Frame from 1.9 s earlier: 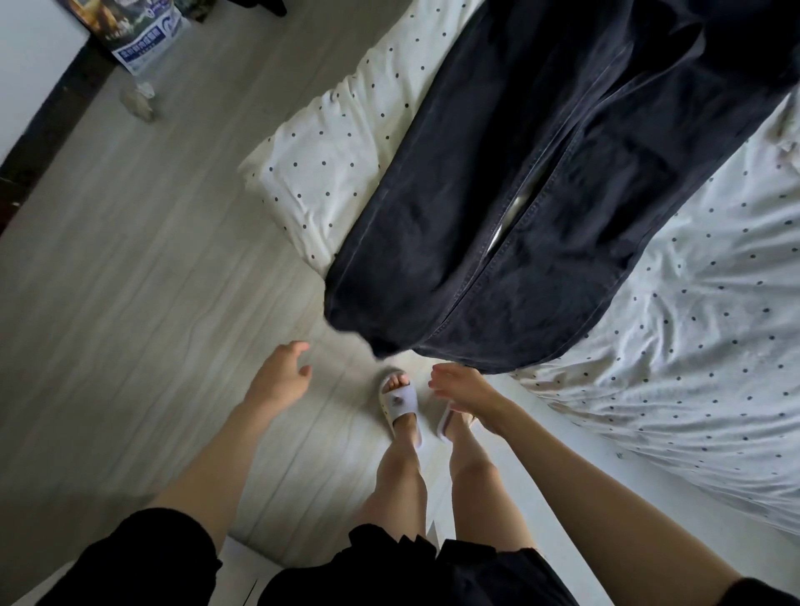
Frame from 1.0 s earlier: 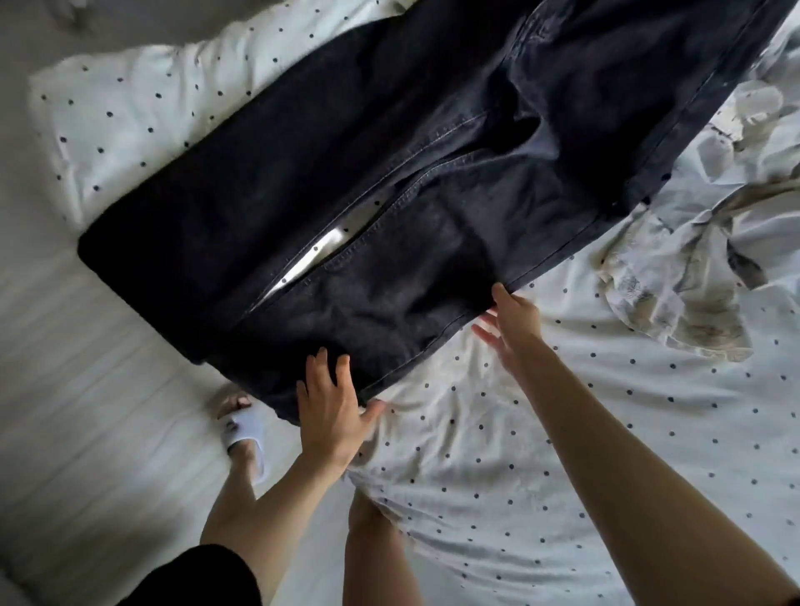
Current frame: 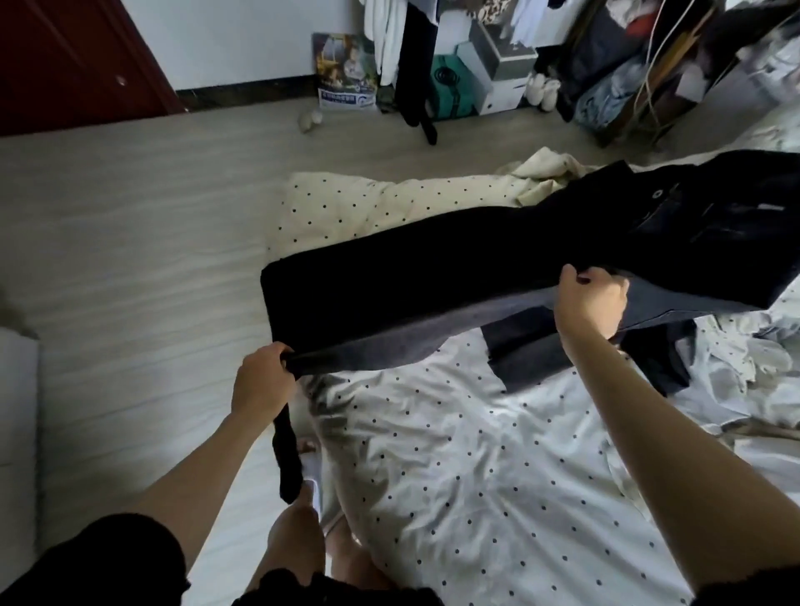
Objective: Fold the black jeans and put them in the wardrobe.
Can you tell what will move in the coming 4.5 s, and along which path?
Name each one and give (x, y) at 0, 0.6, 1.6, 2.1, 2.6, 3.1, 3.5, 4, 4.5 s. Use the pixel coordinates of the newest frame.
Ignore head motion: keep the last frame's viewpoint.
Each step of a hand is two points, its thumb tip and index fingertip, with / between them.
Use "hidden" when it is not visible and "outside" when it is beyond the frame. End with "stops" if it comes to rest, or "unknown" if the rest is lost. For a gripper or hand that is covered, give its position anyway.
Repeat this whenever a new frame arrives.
black jeans: (500, 269) (457, 292) (476, 279) (482, 289) (486, 291) (471, 293) (471, 293) (472, 302) (451, 297)
left hand: (277, 361)/(289, 350) (272, 266)/(276, 265) (391, 249)/(391, 231) (585, 199)/(578, 157) (590, 223)/(572, 206) (500, 211)/(494, 208) (502, 194)/(493, 193) (492, 181)/(460, 202) (466, 192)/(437, 203)
right hand: (574, 268)/(575, 277) (508, 239)/(512, 200) (515, 211)/(520, 184) (677, 206)/(700, 175) (723, 189)/(728, 176) (643, 127)/(645, 121) (581, 152)/(591, 137) (565, 204)/(582, 189) (501, 222)/(517, 211)

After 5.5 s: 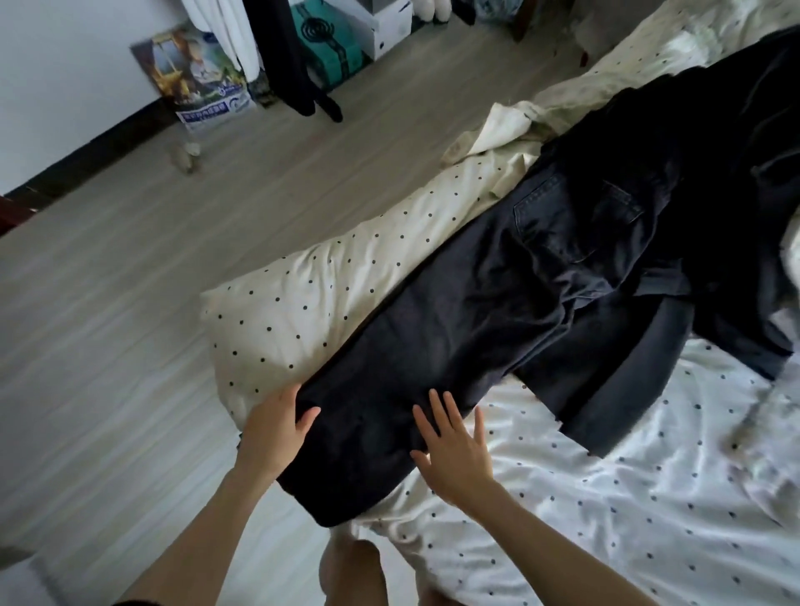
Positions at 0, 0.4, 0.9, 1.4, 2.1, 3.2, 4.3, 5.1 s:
black jeans: (462, 319) (454, 326) (417, 347) (394, 367) (343, 424) (215, 574) (260, 547) (402, 392)
left hand: (316, 404)/(296, 382) (275, 445)/(263, 428) (223, 499)/(211, 491) (177, 547)/(169, 546) (128, 589)/(145, 574) outside outside (271, 410)/(284, 403)
right hand: (411, 445)/(417, 398) (354, 459)/(383, 416) (306, 497)/(326, 447) (292, 519)/(316, 469) outside/(218, 598) outside outside (391, 551)/(386, 544)

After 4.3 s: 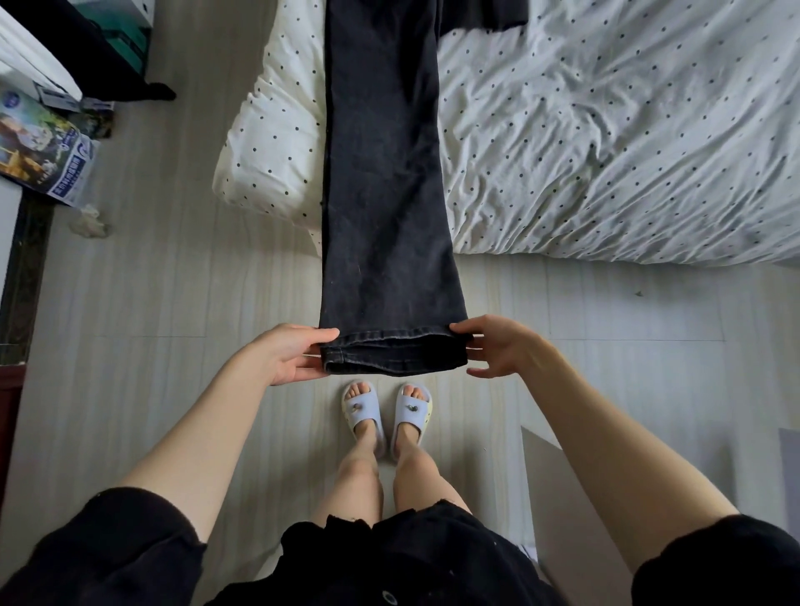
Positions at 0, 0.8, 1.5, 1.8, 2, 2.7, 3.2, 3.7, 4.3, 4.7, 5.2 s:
black jeans: (384, 125) outside (385, 67) (387, 47) (386, 0) outside outside outside (382, 63) (386, 44) (389, 58)
left hand: (340, 339)/(339, 343) (323, 103)/(327, 110) (365, 197)/(381, 184) (359, 170)/(377, 170) (364, 128)/(371, 126) (392, 78)/(384, 32) (352, 97)/(369, 67) (357, 98)/(383, 67) (357, 176)/(374, 156) (377, 183)/(378, 107) (353, 163)/(373, 127)
right hand: (449, 333)/(453, 336) (452, 92)/(448, 101) (430, 224)/(413, 176) (444, 204)/(434, 186) (448, 140)/(450, 130) (421, 24)/(424, 11) (420, 94)/(403, 83) (430, 92)/(403, 70) (428, 181)/(415, 169) (420, 94)/(430, 61) (424, 161)/(404, 109)

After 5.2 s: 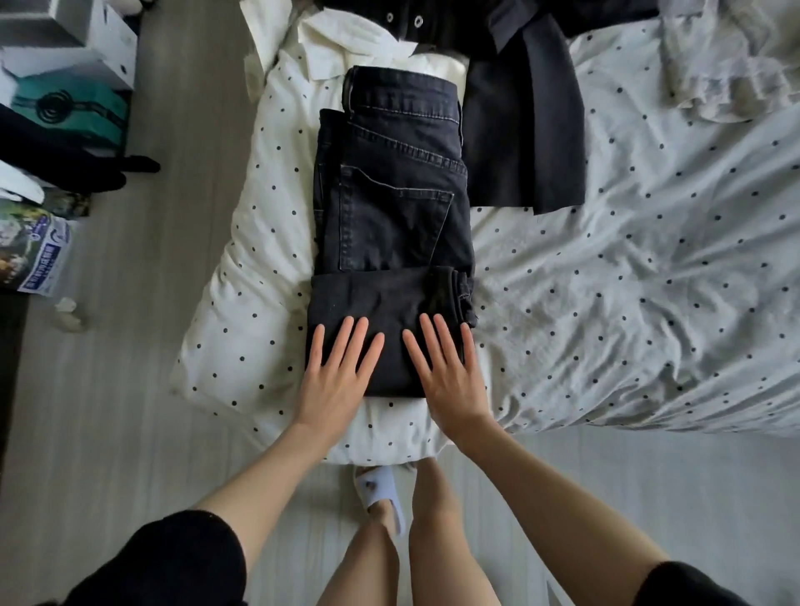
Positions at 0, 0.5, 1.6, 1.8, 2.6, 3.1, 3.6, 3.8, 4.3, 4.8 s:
black jeans: (391, 244) (400, 229) (404, 171) (402, 168) outside hidden hidden hidden hidden hidden
left hand: (342, 383)/(369, 336) (357, 292)/(365, 282) (363, 255)/(385, 194) (355, 244)/(383, 193) outside unknown
right hand: (437, 376)/(410, 324) (455, 311)/(430, 295) (432, 225)/(417, 199) (436, 219)/(424, 201) outside unknown

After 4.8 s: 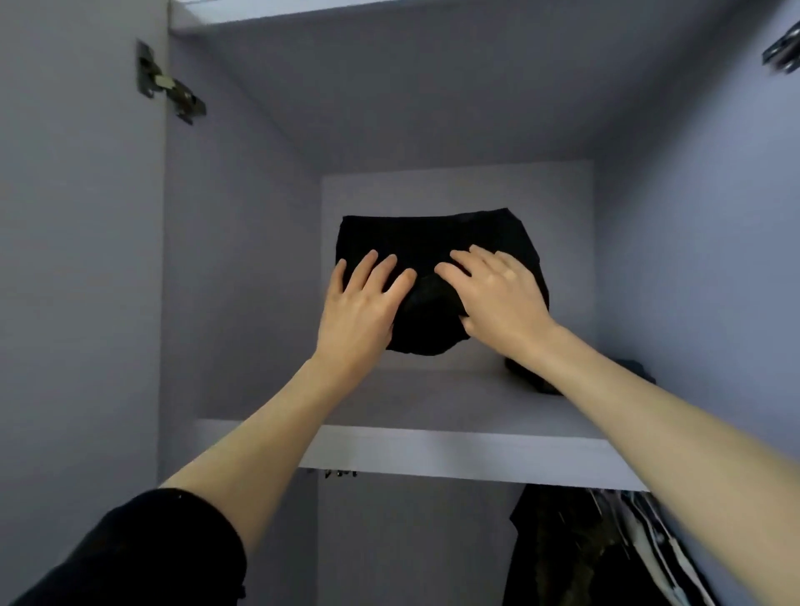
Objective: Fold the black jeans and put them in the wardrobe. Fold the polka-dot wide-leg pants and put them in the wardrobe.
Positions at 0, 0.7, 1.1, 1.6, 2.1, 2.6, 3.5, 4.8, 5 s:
black jeans: (431, 272) (470, 379) (471, 367) (477, 358) (470, 355) (470, 355) hidden hidden hidden
left hand: (381, 315)/(399, 275) (462, 387)/(466, 360) (458, 388)/(449, 355) (468, 381)/(460, 352) (481, 371)/(470, 347) (571, 468)/(576, 422) unknown
right hand: (461, 306)/(440, 260) (479, 395)/(467, 354) (501, 381)/(480, 352) (511, 379)/(488, 353) (504, 375)/(503, 357) (633, 465)/(640, 420) unknown

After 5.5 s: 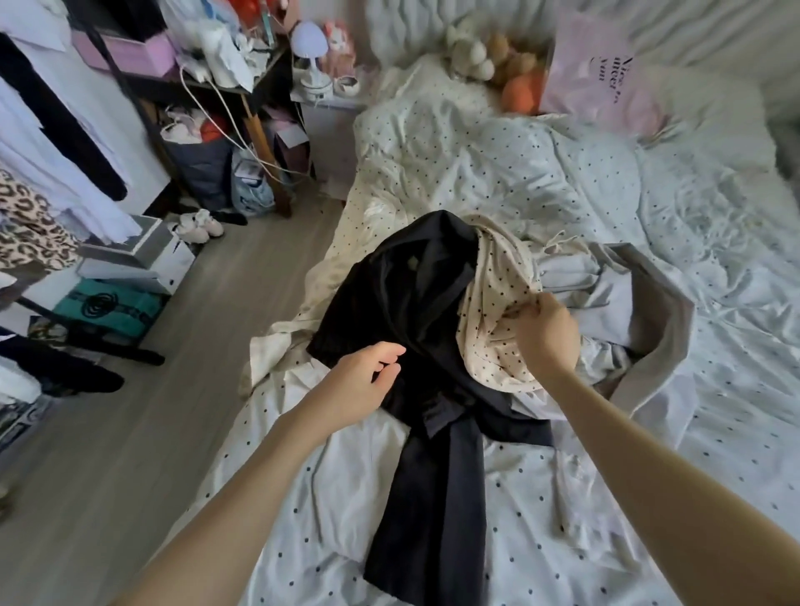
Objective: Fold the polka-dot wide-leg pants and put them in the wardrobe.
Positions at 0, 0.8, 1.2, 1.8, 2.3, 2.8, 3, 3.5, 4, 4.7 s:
cream polka-dot wide-leg pants: (500, 306) (603, 391) (619, 466) (545, 523) (514, 441) (531, 465) (528, 478) (517, 502) (517, 487) (509, 488)
left hand: (396, 362)/(406, 344) (578, 488)/(620, 484) (619, 538)/(653, 526) (538, 516)/(552, 502) (532, 398)/(532, 349) (555, 416)/(532, 368) (532, 449)/(518, 413) (587, 466)/(581, 419) (498, 504)/(518, 492) (512, 522)/(561, 528)
right hand: (538, 313)/(527, 311) (743, 589)/(723, 600) (731, 520)/(617, 486) (623, 519)/(605, 524) (572, 377)/(580, 378) (624, 497)/(632, 496) (621, 565)/(625, 561) (630, 550)/(639, 538) (606, 602)/(613, 572) (616, 598)/outside

